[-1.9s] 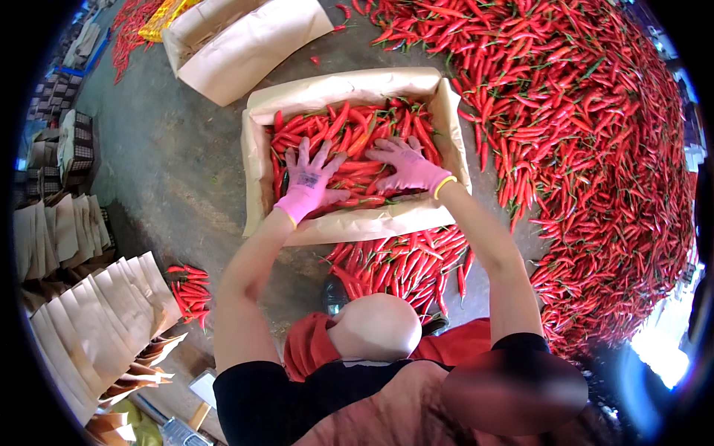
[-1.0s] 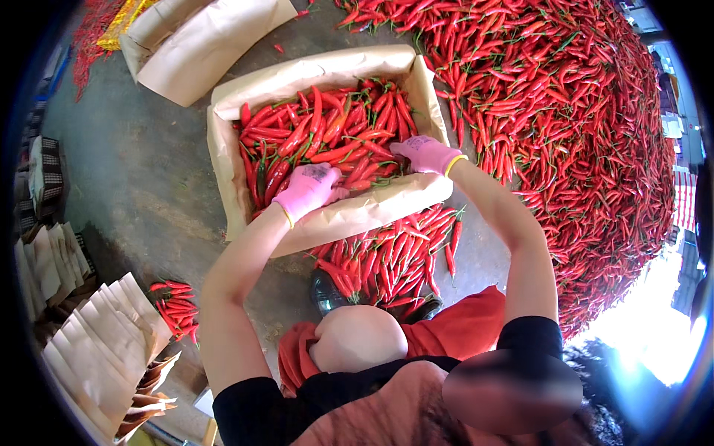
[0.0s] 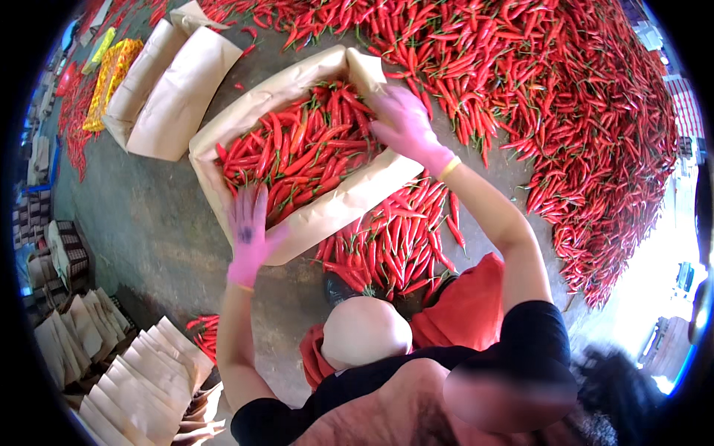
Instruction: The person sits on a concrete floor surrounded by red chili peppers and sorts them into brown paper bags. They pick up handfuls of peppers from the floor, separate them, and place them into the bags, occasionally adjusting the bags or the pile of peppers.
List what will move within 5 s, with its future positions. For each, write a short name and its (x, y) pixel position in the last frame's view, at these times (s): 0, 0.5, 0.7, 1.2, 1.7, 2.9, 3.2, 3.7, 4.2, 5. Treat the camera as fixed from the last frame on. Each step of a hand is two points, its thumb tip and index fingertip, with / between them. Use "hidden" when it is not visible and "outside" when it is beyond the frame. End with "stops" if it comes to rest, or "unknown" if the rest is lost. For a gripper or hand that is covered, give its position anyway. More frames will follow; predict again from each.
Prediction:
brown paper crate liner: (303, 154) (305, 147) (321, 138) (317, 141) stops
loose bunch of red chili peppers: hidden (475, 113) (473, 112) (470, 114) (506, 186) (520, 202) (524, 194) (524, 194) (528, 205) (523, 216)
left hand: (286, 229)/(264, 191) (334, 192)/(318, 159) (367, 195)/(365, 166) (452, 97)/(432, 85) (489, 197)/(481, 183) (424, 251)/(430, 234) (429, 247)/(434, 230) (428, 250)/(432, 233) (431, 246)/(436, 231) (450, 228)/(455, 217)
right hand: (370, 126)/(370, 96) (383, 95)/(394, 78) (469, 108)/(488, 100) (462, 115)/(477, 96) (492, 204)/(503, 190) (497, 234)/(496, 220) (488, 137)/(495, 122) (473, 145)/(475, 142) (464, 181)/(465, 177) (496, 219)/(496, 214)

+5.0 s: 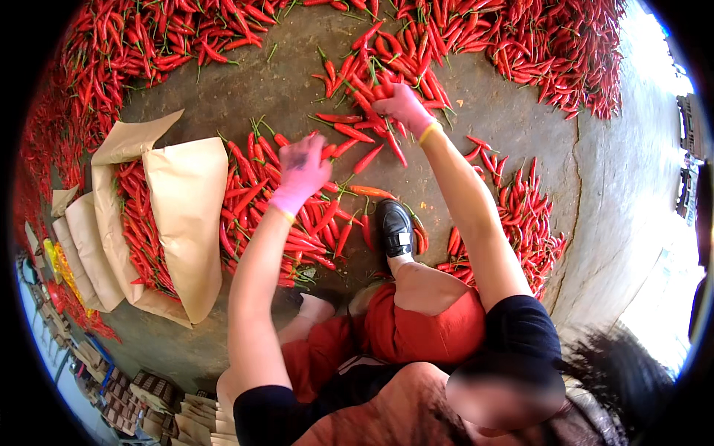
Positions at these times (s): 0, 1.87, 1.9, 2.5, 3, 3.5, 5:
handful of red chili peppers: hidden (318, 132) (320, 133) (371, 161) (310, 124) (350, 106) (283, 138)
small handful of red chili peppers: hidden (371, 168) (370, 169) (375, 201) (361, 165) (385, 173) (395, 135)
left hand: (327, 162)/(321, 148) (317, 128)/(318, 121) (321, 128)/(326, 120) (373, 172)/(375, 157) (322, 126)/(301, 117) (353, 120)/(344, 107) (290, 159)/(292, 154)
right hand: (374, 108)/(373, 100) (378, 171)/(377, 153) (378, 171)/(377, 154) (385, 209)/(377, 192) (373, 167)/(365, 150) (397, 173)/(388, 159) (402, 162)/(373, 124)

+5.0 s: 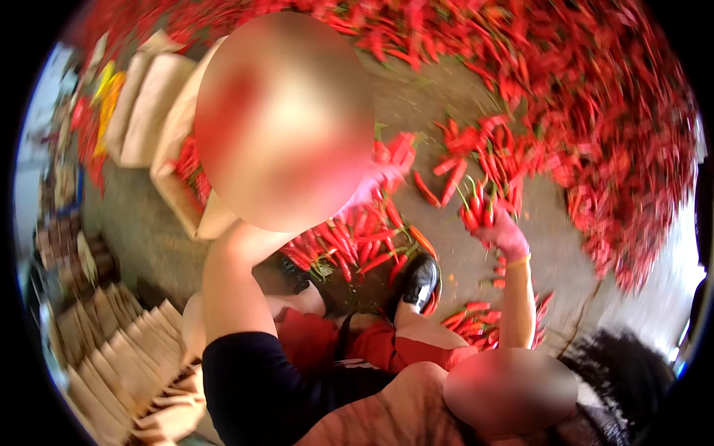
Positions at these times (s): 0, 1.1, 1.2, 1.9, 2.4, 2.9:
handful of red chili peppers: (394, 156) (176, 166) (176, 166) hidden hidden hidden
small handful of red chili peppers: (477, 212) (200, 138) (204, 138) hidden hidden hidden
left hand: (390, 176)/(391, 173) (187, 191)/(174, 182) (187, 188)/(175, 178) (206, 157)/(191, 145) (284, 205)/(295, 190) (393, 230)/(400, 225)
right hand: (471, 234)/(467, 194) (209, 128)/(186, 135) (218, 131)/(192, 134) (223, 111)/(212, 92) (433, 191)/(449, 179) (500, 212)/(505, 203)

